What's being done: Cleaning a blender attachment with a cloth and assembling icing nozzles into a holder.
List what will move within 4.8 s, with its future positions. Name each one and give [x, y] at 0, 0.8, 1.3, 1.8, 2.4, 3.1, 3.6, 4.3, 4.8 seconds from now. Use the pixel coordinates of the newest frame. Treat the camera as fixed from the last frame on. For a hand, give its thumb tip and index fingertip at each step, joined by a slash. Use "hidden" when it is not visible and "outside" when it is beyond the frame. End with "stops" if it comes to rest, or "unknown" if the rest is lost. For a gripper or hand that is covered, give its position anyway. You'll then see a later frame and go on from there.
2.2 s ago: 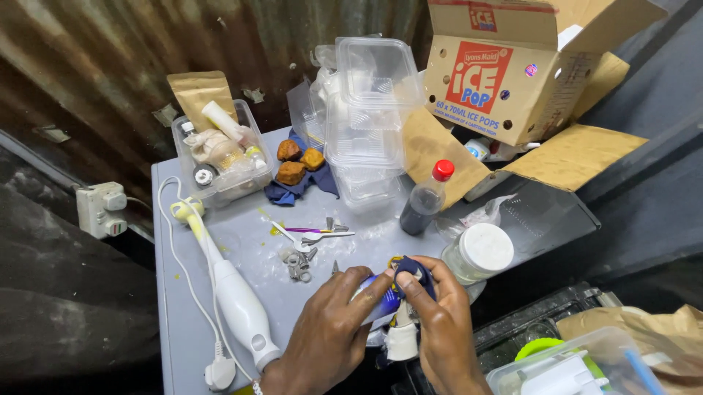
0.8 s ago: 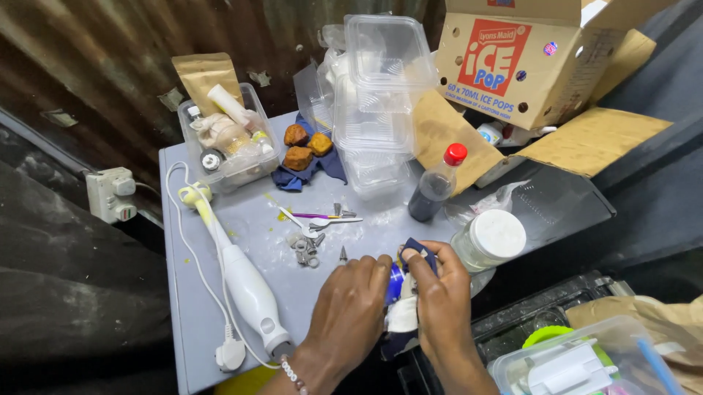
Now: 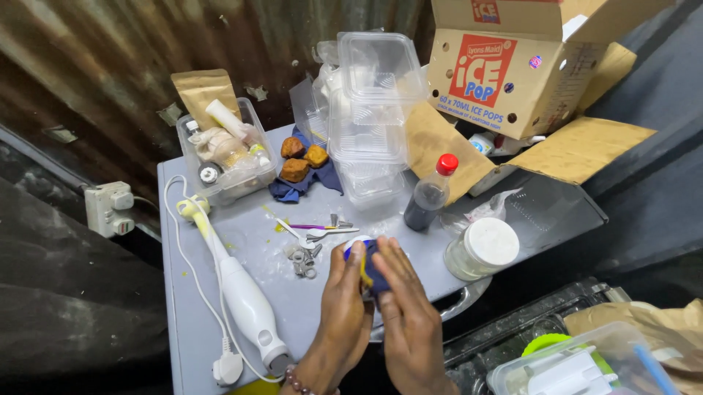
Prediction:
small blue-labelled plastic jar: [357, 251] [355, 264] [360, 267] [357, 271] [359, 270] [366, 276] [380, 276] [354, 262] [364, 271]
navy, yellow and beige striped cloth: [376, 271] [362, 304] [374, 350] [360, 346] [358, 334] [369, 333] [385, 340] [413, 298] [436, 292]
left hand: [355, 246]/[365, 249] [357, 239]/[354, 241] [362, 247]/[357, 239] [377, 248]/[368, 254] [375, 241]/[363, 246] [381, 253]/[366, 250] [386, 248]/[382, 248] [344, 224]/[363, 222] [379, 303]/[378, 261]
right hand: [385, 292]/[374, 253] [370, 305]/[363, 285] [386, 323]/[363, 291] [384, 344]/[362, 305] [361, 314]/[352, 314] [373, 312]/[354, 299] [380, 310]/[361, 287] [426, 283]/[410, 252] [442, 281]/[425, 237]

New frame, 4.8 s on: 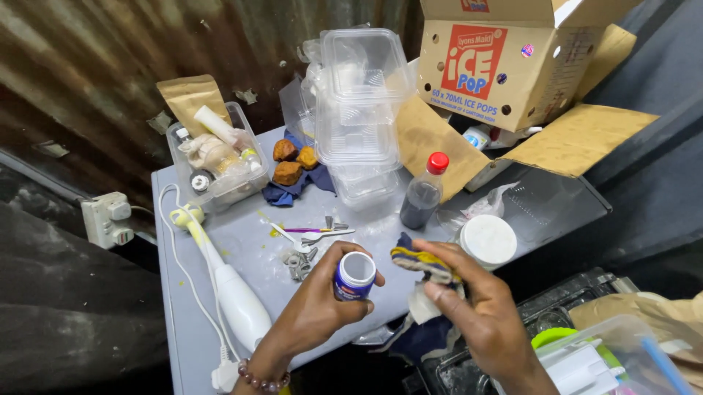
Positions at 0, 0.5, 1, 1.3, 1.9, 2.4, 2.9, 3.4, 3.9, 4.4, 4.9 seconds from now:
small blue-labelled plastic jar: [354, 276] [376, 280] [377, 291] [396, 279] [370, 270] [366, 273] [367, 268] [367, 266] [369, 262] [363, 279] [360, 268]
navy, yellow and beige striped cloth: [425, 298] [406, 319] [396, 324] [422, 315] [401, 321] [405, 329] [422, 305] [390, 301] [392, 327] [383, 336] [404, 306]
left hand: [370, 309]/[368, 266] [357, 290]/[373, 266] [377, 297]/[380, 287] [378, 288]/[392, 256] [374, 242]/[374, 250] [368, 250]/[371, 249] [356, 234]/[373, 250] [365, 238]/[366, 244] [369, 244]/[365, 219] [380, 247]/[361, 223] [350, 217]/[349, 226]
right hand: [430, 286]/[412, 240] [397, 291]/[387, 282] [408, 336]/[382, 303] [408, 284]/[415, 267] [381, 308]/[393, 291] [387, 309]/[401, 285] [420, 303]/[411, 281] [395, 316]/[376, 278] [391, 296]/[378, 321] [379, 312]/[368, 300] [440, 321]/[412, 265]

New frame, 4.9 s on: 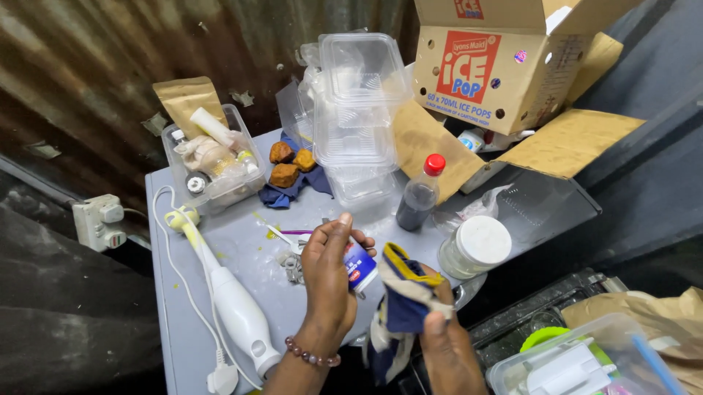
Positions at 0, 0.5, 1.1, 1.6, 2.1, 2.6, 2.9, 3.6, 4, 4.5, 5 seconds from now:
small blue-labelled plastic jar: [358, 267] [358, 267] [358, 266] [357, 265] [365, 274] [374, 285] [352, 286] [357, 316] [353, 293] [334, 270] [357, 282]
navy, yellow and beige striped cloth: [402, 303] [375, 275] [380, 266] [382, 279] [405, 273] [422, 281] [401, 272] [380, 306] [383, 298] [339, 287] [372, 325]
left hand: [347, 217]/[347, 225] [365, 219]/[364, 221] [352, 221]/[357, 215] [358, 273]/[366, 239] [388, 256]/[376, 207] [405, 302]/[397, 260] [356, 303]/[371, 279] [383, 325]/[372, 315] [332, 303]/[353, 269] [346, 281]/[346, 270] [353, 270]/[355, 260]
right hand: [438, 317]/[409, 264] [379, 305]/[372, 256] [370, 287]/[386, 234] [383, 270]/[360, 284] [404, 260]/[387, 257] [432, 255]/[416, 249] [388, 274]/[388, 244] [364, 308]/[368, 286] [370, 297]/[369, 264] [374, 311]/[337, 281] [345, 308]/[343, 304]

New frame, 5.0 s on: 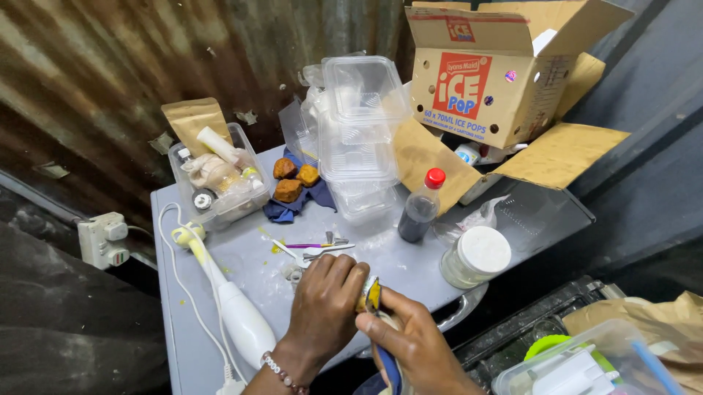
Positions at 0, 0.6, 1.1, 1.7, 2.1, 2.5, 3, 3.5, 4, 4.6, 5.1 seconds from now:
small blue-labelled plastic jar: [366, 293] [376, 295] [383, 297] [390, 314] [412, 333] [437, 351] [550, 358] outside outside stops
navy, yellow and beige striped cloth: [382, 335] [360, 296] [389, 298] [399, 291] [458, 305] [500, 325] outside [478, 350] [487, 338] [417, 316] [425, 337]
left hand: [361, 281]/[363, 271] [363, 288]/[376, 239] [357, 306]/[378, 293] [383, 308]/[395, 297] [410, 330]/[451, 293] [453, 361]/[510, 312] outside/[612, 355] outside/[678, 388] [469, 315]/[461, 338] [388, 321]/[400, 306] [338, 297]/[325, 291]
right hand: [355, 318]/[352, 315] [362, 325]/[352, 288] [399, 261]/[389, 248] [410, 283]/[393, 269] [471, 293]/[460, 279] [509, 318]/[499, 307] outside/[487, 383] outside [505, 335]/[498, 327] [416, 326]/[417, 302] [436, 313]/[434, 315]

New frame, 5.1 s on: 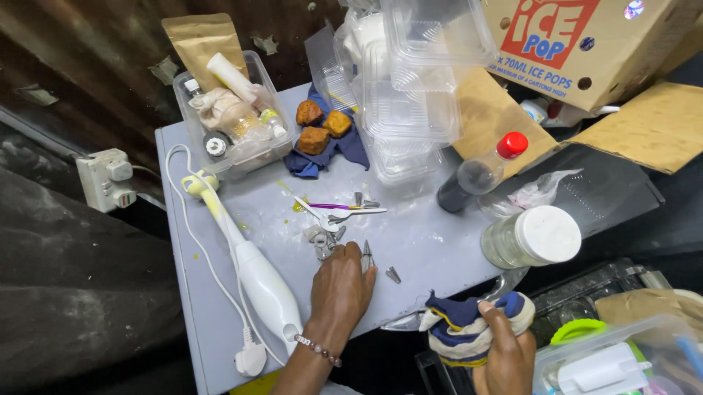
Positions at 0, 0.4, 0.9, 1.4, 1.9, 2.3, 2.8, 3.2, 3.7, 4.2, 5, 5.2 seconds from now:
navy, yellow and beige striped cloth: [470, 327] [448, 318] [441, 312] [469, 317] [483, 335] [489, 334] [471, 322] [423, 375] [437, 296] [436, 299] [440, 314] [449, 312]
translucent white nozzle coupler: [367, 261] [365, 257] [400, 279] [448, 308] [480, 335] [457, 323] [431, 309] [427, 316] [407, 254] hidden hidden hidden
left hand: [371, 271]/[357, 263] [370, 263]/[364, 253] [432, 298]/[440, 309] [465, 320]/[452, 292] [481, 344]/[488, 335] [492, 343]/[489, 342] [433, 323]/[444, 311] [414, 321]/[432, 309] [410, 271]/[416, 254] [432, 269]/[438, 270] [434, 287]/[445, 288] [450, 281]/[458, 278]
right hand: [486, 304]/[482, 304] [491, 304]/[463, 275] [433, 317]/[426, 288] [472, 298]/[477, 277] [479, 301]/[478, 294] [489, 309]/[490, 314] [474, 313]/[461, 279] [415, 326]/[404, 312] [449, 279]/[434, 250] [446, 249]/[436, 245] [446, 261]/[436, 265] [454, 254]/[448, 265]

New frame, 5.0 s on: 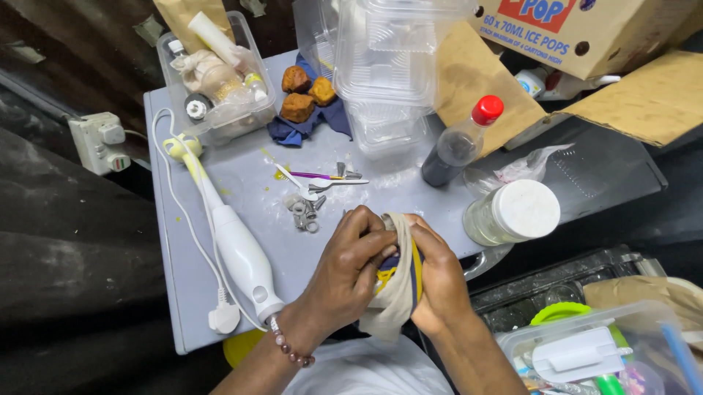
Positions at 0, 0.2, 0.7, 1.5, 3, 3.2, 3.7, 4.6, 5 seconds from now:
navy, yellow and beige striped cloth: [395, 274] [405, 273] [419, 249] [431, 244] [422, 264] [420, 271] [390, 254] [412, 245] [402, 248]
translucent white nozzle coupler: hidden hidden [390, 221] [378, 221] [396, 224] [384, 253] [374, 242] [368, 236] [378, 235]
left hand: [385, 245]/[396, 246] [402, 240]/[413, 239] [383, 222]/[396, 227] [390, 236]/[386, 211] [410, 234]/[412, 218] [398, 255]/[398, 250] [381, 241]/[381, 238] [371, 232]/[372, 227] [382, 232]/[389, 233]
right hand: [407, 222]/[396, 226] [416, 217]/[408, 227] [426, 222]/[420, 205] [444, 229]/[459, 204] [420, 250]/[412, 227] [439, 252]/[431, 245] [402, 230]/[396, 229] [444, 232]/[435, 217] [406, 258]/[407, 222]

